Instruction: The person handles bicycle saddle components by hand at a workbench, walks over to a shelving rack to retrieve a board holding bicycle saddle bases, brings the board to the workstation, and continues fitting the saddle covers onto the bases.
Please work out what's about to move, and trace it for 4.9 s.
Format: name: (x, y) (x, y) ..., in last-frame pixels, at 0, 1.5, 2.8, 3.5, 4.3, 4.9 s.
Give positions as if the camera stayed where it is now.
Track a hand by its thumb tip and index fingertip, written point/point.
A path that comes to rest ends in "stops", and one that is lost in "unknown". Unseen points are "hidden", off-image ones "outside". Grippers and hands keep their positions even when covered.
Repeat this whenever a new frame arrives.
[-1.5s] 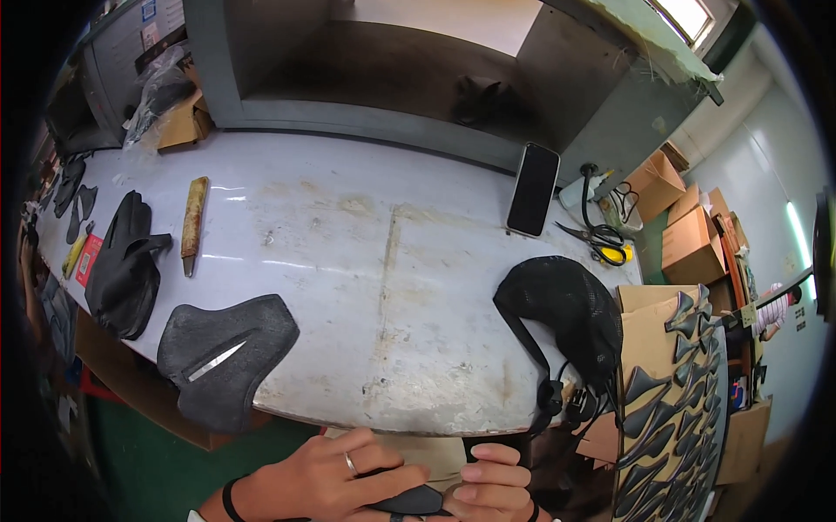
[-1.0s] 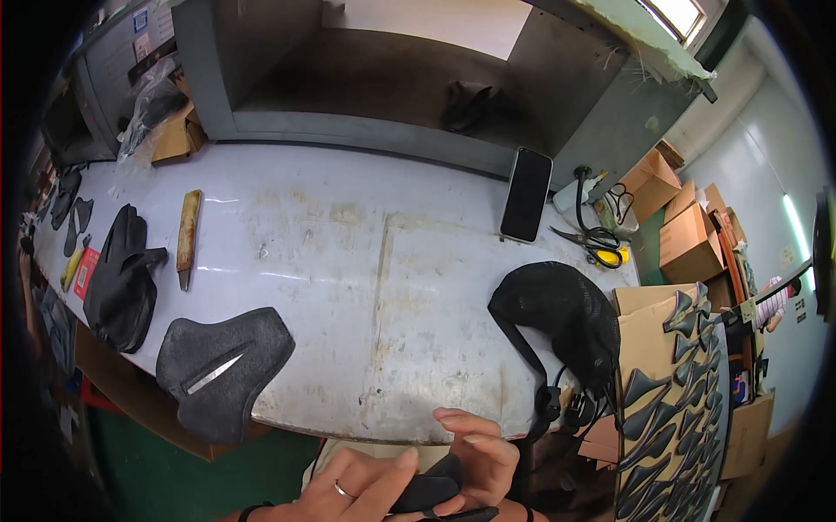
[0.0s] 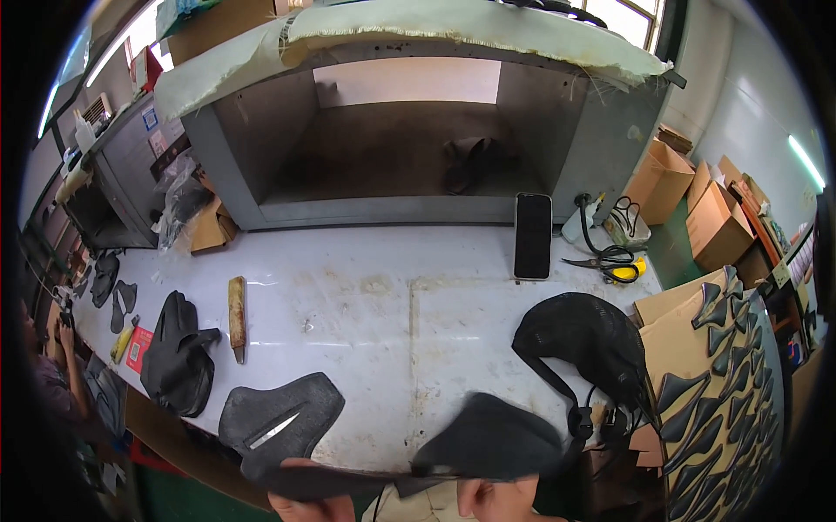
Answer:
black slotted saddle cover: (438, 459) (475, 515) (489, 503) (478, 498) stops
left hand: (309, 499)/(332, 494) outside/(462, 490) outside/(460, 493) (437, 519)/(457, 483) (432, 516)/(450, 483) outside/(455, 488)
right hand: (487, 464)/(466, 467) (484, 481)/(476, 482) (477, 479)/(471, 480) outside/(437, 508) (453, 503)/(433, 501) (487, 493)/(447, 488)

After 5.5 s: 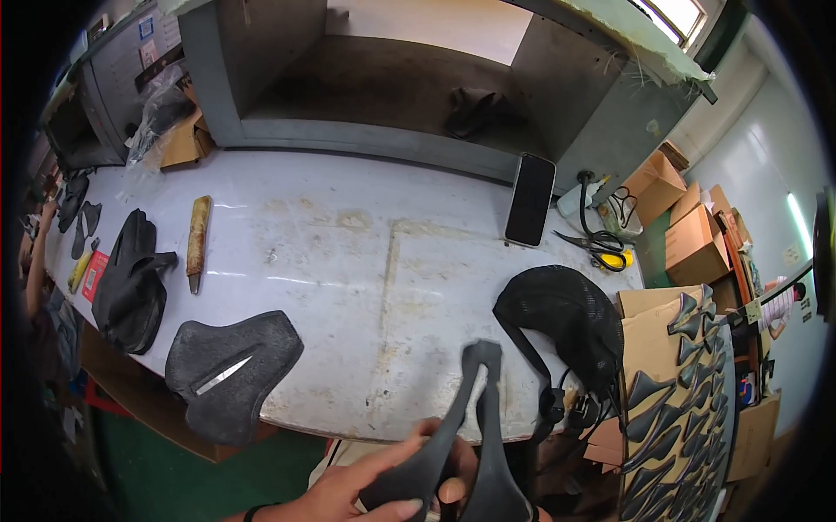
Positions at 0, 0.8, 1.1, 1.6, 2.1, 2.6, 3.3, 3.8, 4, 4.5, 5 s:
black slotted saddle cover: (457, 463) (434, 455) (445, 459) (416, 404) (391, 391) (380, 378) (412, 446) (351, 423) (276, 436) (340, 439) (348, 443)
left hand: (416, 517)/(430, 458) (397, 479)/(388, 429) (405, 489)/(398, 439) (388, 441)/(363, 383) (367, 448)/(311, 392) (361, 424)/(326, 367) (370, 489)/(348, 408) (352, 449)/(297, 386) (319, 453)/(325, 388) (386, 487)/(382, 423) (419, 473)/(417, 416)
right hand: (444, 495)/(412, 447) (396, 503)/(399, 423) (423, 468)/(437, 392) (432, 482)/(416, 511) (426, 481)/(427, 521) (461, 515)/(443, 461) (513, 481)/(453, 465) (395, 516)/(431, 518) (422, 518)/(424, 482) (391, 451)/(406, 450) (405, 443)/(408, 452)

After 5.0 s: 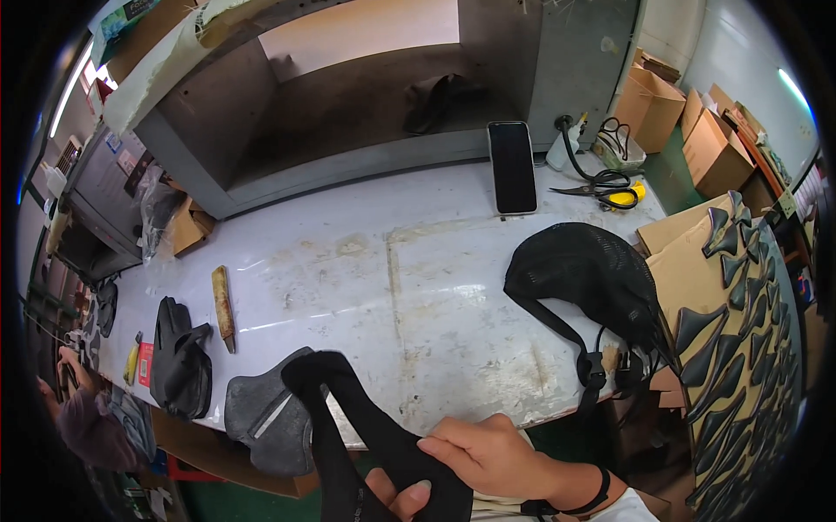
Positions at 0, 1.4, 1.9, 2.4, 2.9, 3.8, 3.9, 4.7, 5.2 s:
black slotted saddle cover: (372, 450) (325, 444) (349, 462) (396, 468) (380, 483) (379, 470) (379, 467) (308, 425) (307, 442)
left hand: (436, 470)/(437, 414) (373, 466)/(403, 430) (338, 416)/(398, 414) (333, 429)/(411, 413) (406, 462)/(420, 420) (373, 459)/(391, 437) (373, 460)/(392, 439) (389, 461)/(390, 438) (384, 469)/(385, 442)
right hand: (427, 442)/(436, 450) (479, 440)/(438, 466) (422, 457)/(433, 453) (441, 416)/(438, 426) (436, 435)/(443, 447) (439, 485)/(456, 505) (442, 485)/(460, 505) (465, 441)/(458, 443) (436, 473)/(447, 442)

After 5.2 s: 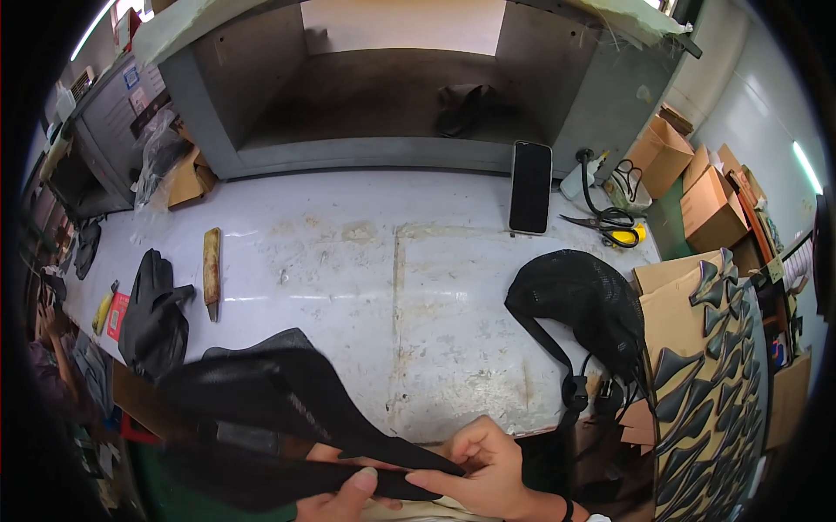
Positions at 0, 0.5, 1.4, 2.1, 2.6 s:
black slotted saddle cover: (290, 431) (398, 483) (408, 496) (398, 492) (320, 72)
left hand: (373, 468)/(375, 440) (382, 447)/(390, 437) (411, 437)/(404, 426) (397, 439)/(400, 426) (340, 486)/(332, 468)
right hand: (419, 476)/(433, 445) (464, 422)/(475, 384) (436, 410)/(433, 403) (398, 447)/(395, 441) (342, 130)/(346, 105)

